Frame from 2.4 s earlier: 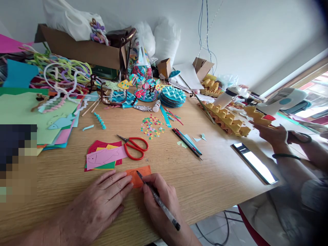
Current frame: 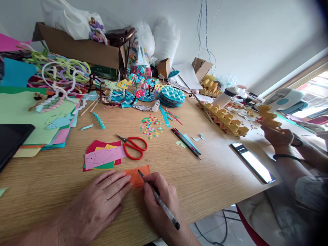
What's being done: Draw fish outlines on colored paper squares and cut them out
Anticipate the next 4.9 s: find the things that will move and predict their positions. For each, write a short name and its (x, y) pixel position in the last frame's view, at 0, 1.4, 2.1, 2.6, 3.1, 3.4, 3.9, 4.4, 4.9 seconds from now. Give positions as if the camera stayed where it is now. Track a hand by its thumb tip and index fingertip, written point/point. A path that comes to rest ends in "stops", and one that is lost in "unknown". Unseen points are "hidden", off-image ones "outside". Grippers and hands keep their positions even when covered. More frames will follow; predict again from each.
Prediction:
clear pen with black ends: (158, 199) (159, 199) (161, 199) (160, 198) (162, 197) (162, 197) (169, 197) (163, 211) (160, 213)
right hand: (147, 186)/(142, 184) (149, 185)/(143, 185) (150, 183)/(145, 182) (149, 185)/(144, 184) (151, 184)/(146, 184) (150, 183)/(145, 183) (156, 181)/(150, 182) (149, 198)/(144, 199) (146, 199)/(141, 201)

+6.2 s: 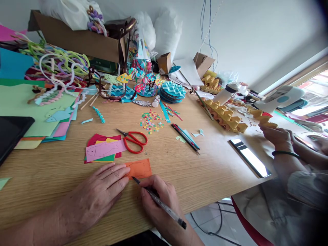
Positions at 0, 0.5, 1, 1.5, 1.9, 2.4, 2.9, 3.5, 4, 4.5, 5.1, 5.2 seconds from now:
clear pen with black ends: (158, 202) (159, 202) (159, 202) (161, 203) (164, 203) (165, 202) (166, 203) (160, 202) (159, 202) (161, 201) (162, 202) (164, 202)
right hand: (145, 189)/(140, 189) (146, 189)/(140, 189) (146, 190)/(141, 191) (148, 189)/(143, 191) (151, 189)/(145, 191) (152, 189)/(147, 191) (153, 189)/(148, 191) (147, 190)/(142, 191) (146, 191)/(140, 191) (148, 190)/(142, 191) stops

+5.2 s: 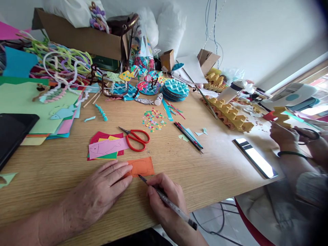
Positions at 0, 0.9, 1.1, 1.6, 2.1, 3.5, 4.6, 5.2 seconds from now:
clear pen with black ends: (167, 201) (165, 200) (165, 200) (167, 200) (167, 201) (169, 201) (187, 162) (187, 150)
right hand: (152, 188)/(146, 190) (151, 188)/(146, 189) (151, 188)/(145, 189) (153, 188)/(148, 189) (154, 188)/(148, 188) (155, 187)/(150, 187) (184, 154)/(175, 151) (183, 147)/(177, 143)

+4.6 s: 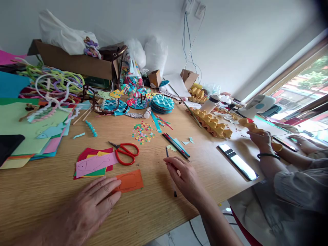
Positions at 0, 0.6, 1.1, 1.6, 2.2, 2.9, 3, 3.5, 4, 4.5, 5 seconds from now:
clear pen with black ends: (171, 172) (173, 159) (170, 162) stops
red-handled scissors: (122, 151) (122, 151) (120, 152) (133, 155) (135, 168) (146, 161) (150, 152) (131, 149) (126, 145) (124, 151) (126, 152)
orange paper piece: (129, 181) (129, 181) (129, 181) (129, 181) (129, 181) (129, 165) (129, 155) (111, 152) (102, 147) (99, 153) (100, 153)
left hand: (104, 198)/(122, 193) (101, 198)/(120, 196) (108, 187)/(120, 180) (116, 190)/(123, 178) (115, 185)/(119, 180) (120, 170)/(122, 155) (113, 154)/(113, 146) (118, 153)/(120, 149) (108, 147)/(111, 143) (112, 153)/(112, 156) (112, 159)/(116, 157)
right hand: (170, 164)/(162, 162) (171, 158)/(166, 154) (126, 153)/(125, 149) (138, 156)/(138, 157) (140, 172)/(139, 171) (143, 166)/(146, 164) (142, 159)/(146, 156) (117, 159)/(128, 153) (112, 151)/(124, 148) (107, 159)/(120, 154) (109, 159)/(121, 155)

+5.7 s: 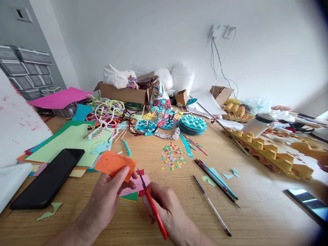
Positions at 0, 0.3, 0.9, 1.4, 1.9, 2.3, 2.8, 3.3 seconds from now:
orange paper piece: (116, 165) (118, 169) stops
left hand: (133, 166)/(132, 170) (136, 170)/(134, 171) stops

